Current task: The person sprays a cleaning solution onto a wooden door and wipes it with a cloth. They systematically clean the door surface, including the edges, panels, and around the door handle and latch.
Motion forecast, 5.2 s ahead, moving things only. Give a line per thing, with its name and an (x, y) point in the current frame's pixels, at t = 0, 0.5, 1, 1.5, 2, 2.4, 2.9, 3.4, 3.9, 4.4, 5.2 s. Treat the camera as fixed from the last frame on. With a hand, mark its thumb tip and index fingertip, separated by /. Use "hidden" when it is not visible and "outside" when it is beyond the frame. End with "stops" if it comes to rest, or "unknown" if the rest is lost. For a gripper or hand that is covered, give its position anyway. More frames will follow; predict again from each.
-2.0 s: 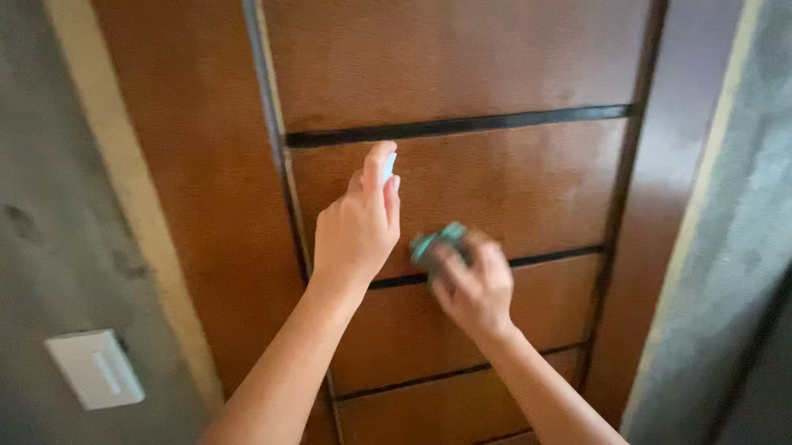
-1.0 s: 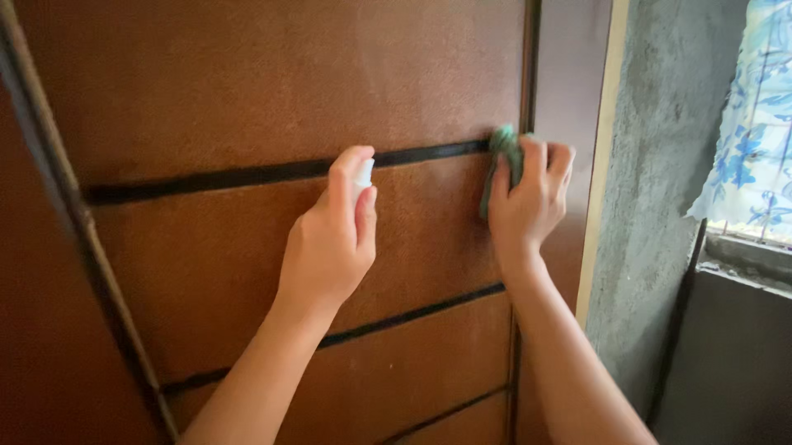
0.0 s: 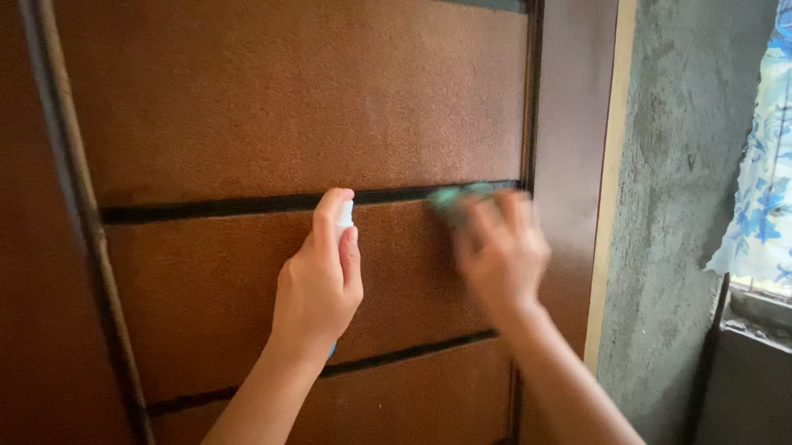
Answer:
white and blue spray bottle: (344, 222) (212, 225) (75, 170) (59, 136) (30, 116) (28, 120) (30, 131) (41, 153) (41, 39) (213, 150) (377, 108)
green cleaning cloth: (460, 203) (463, 162) (395, 114) (420, 69) outside outside outside (136, 117) outside (422, 33) (492, 200)
left hand: (353, 228)/(342, 191) (223, 233)/(206, 191) (75, 101)/(61, 56) (81, 48)/(65, 8) (37, 9)/outside (27, 0)/outside (32, 17)/outside (39, 38)/outside (60, 51)/(24, 0) (220, 55)/(202, 14) (395, 23)/outside
right hand: (470, 218)/(465, 199) (448, 164)/(472, 156) (386, 140)/(393, 115) (406, 82)/(417, 64) (252, 31)/(251, 13) outside outside (135, 151)/(131, 125) outside (415, 20)/(434, 5) (483, 208)/(493, 192)

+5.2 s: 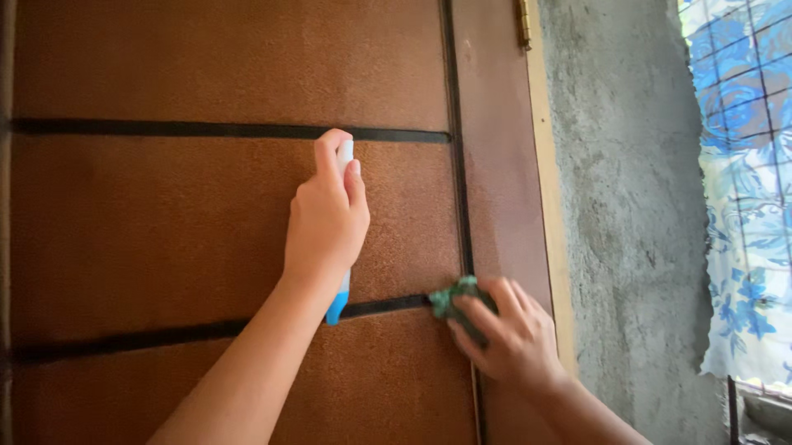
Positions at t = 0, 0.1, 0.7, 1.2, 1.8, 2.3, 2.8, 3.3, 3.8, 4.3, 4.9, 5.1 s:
white and blue spray bottle: (343, 229) (344, 233) (361, 162) (384, 175) (412, 283) (412, 429) outside outside outside outside outside outside
green cleaning cloth: (462, 305) (471, 305) (504, 280) (516, 140) (481, 369) (482, 390) outside outside outside outside outside outside
left hand: (354, 162)/(344, 137) (359, 164)/(349, 141) (368, 171)/(358, 148) (391, 187)/(381, 164) (420, 291)/(411, 257) (418, 441)/(410, 401) outside outside outside outside outside outside
right hand: (455, 313)/(461, 297) (464, 322)/(469, 300) (504, 277)/(516, 263) (513, 127)/(526, 111) (474, 381)/(482, 358) (486, 410)/(490, 389) outside outside outside outside outside outside

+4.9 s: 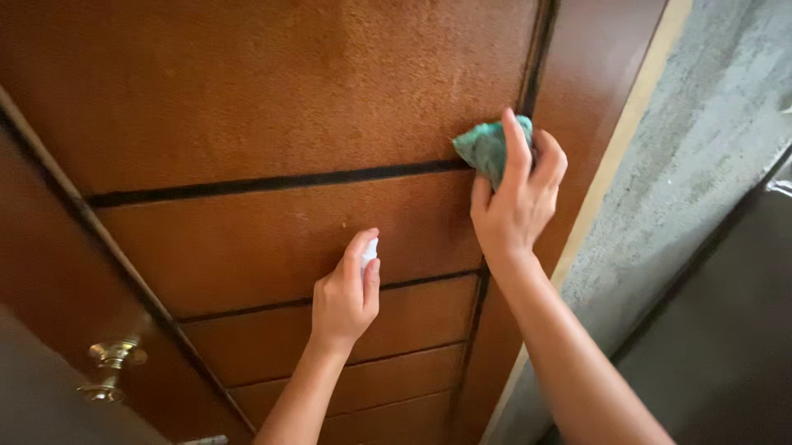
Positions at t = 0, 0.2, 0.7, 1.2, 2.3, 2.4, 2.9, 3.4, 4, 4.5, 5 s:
white and blue spray bottle: (369, 252) (348, 258) (298, 268) (222, 277) (125, 340) (123, 341) (111, 331) (112, 329) (121, 330) (121, 331) (106, 329)
green cleaning cloth: (493, 148) (482, 213) (482, 212) (462, 227) (425, 272) (353, 279) (184, 273) (196, 324) (88, 235) (102, 267) (70, 216)
left hand: (374, 259)/(369, 232) (353, 265)/(347, 237) (306, 274)/(297, 248) (230, 284)/(218, 256) (115, 300)/(112, 272) (112, 305)/(105, 281) (109, 303)/(95, 276) (110, 299)/(99, 272) (120, 305)/(109, 279) (121, 307)/(102, 280) (99, 301)/(94, 272)
right hand: (488, 178)/(507, 132) (478, 235)/(489, 205) (476, 225)/(495, 200) (451, 220)/(482, 214) (414, 268)/(435, 266) (335, 291)/(356, 281) (165, 291)/(157, 257) (181, 336)/(178, 305) (82, 234)/(80, 204) (111, 267)/(103, 243) (50, 226)/(11, 202)

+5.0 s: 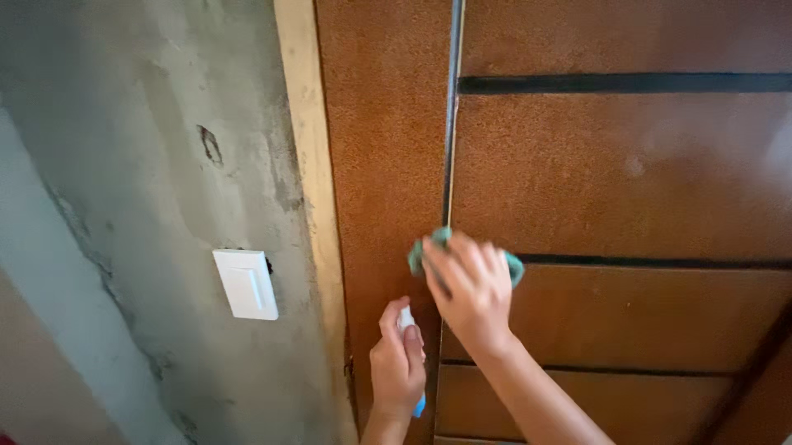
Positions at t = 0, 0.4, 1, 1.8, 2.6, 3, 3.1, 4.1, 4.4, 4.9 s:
white and blue spray bottle: (411, 352) (382, 364) (353, 379) (348, 405) (369, 429) (365, 432) (365, 429) (349, 398) (346, 373) (352, 277)
green cleaning cloth: (458, 257) (456, 241) (424, 348) (404, 361) (391, 429) (422, 395) (403, 373) (419, 326) (414, 279) (438, 213)
left hand: (410, 326)/(402, 299) (373, 313)/(369, 291) (351, 332)/(347, 307) (351, 356)/(345, 329) (401, 387)/(373, 356) (396, 376)/(368, 349) (390, 379)/(372, 345) (358, 350)/(350, 320) (360, 322)/(355, 285) (375, 207)/(351, 154)
right hand: (431, 261)/(427, 241) (427, 270)/(402, 246) (408, 383)/(380, 355) (383, 394)/(367, 354) (398, 405)/(382, 402) (421, 378)/(422, 363) (403, 380)/(408, 354) (408, 368)/(378, 337) (421, 317)/(375, 304) (432, 274)/(379, 256)

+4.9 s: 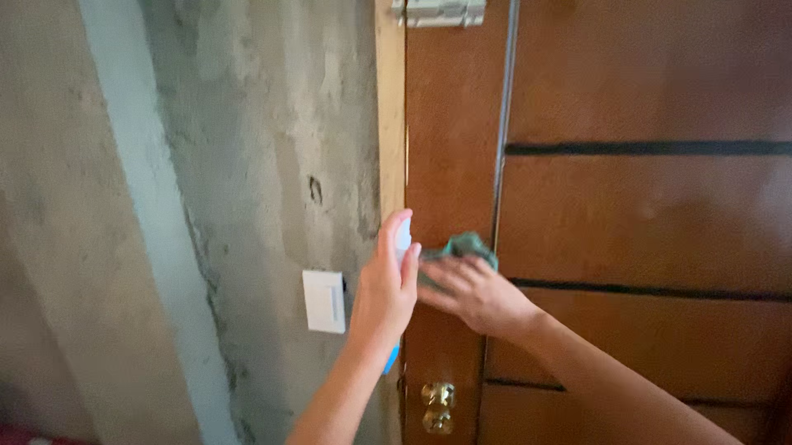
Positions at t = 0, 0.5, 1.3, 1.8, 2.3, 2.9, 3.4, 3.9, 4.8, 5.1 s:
white and blue spray bottle: (397, 290) (433, 98) outside outside outside outside outside outside outside outside
green cleaning cloth: (463, 253) outside outside outside outside outside outside outside outside outside
left hand: (416, 242)/(401, 205) (444, 103)/(435, 63) outside outside outside outside outside outside outside outside
right hand: (457, 304)/(415, 285) (549, 35)/outside outside outside (533, 50)/outside outside outside outside outside outside

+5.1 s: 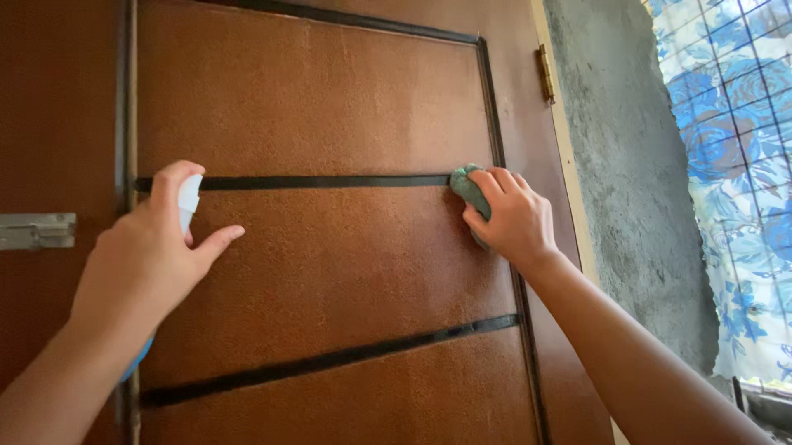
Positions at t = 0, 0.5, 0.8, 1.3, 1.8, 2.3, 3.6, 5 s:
white and blue spray bottle: (166, 272) (178, 259) (181, 264) (179, 266) (175, 272) (162, 286) outside outside
green cleaning cloth: (471, 194) (489, 283) (481, 191) (454, 245) (392, 319) (331, 237) (150, 140) (65, 242)
left hand: (241, 230)/(189, 171) (248, 220)/(198, 164) (255, 223)/(204, 164) (251, 219)/(197, 164) (244, 219)/(195, 168) (213, 228)/(176, 180) outside outside
right hand: (470, 203)/(475, 173) (486, 296)/(496, 266) (477, 191)/(488, 172) (459, 242)/(462, 227) (378, 351)/(367, 326) (343, 246)/(339, 226) (121, 160)/(103, 121) outside

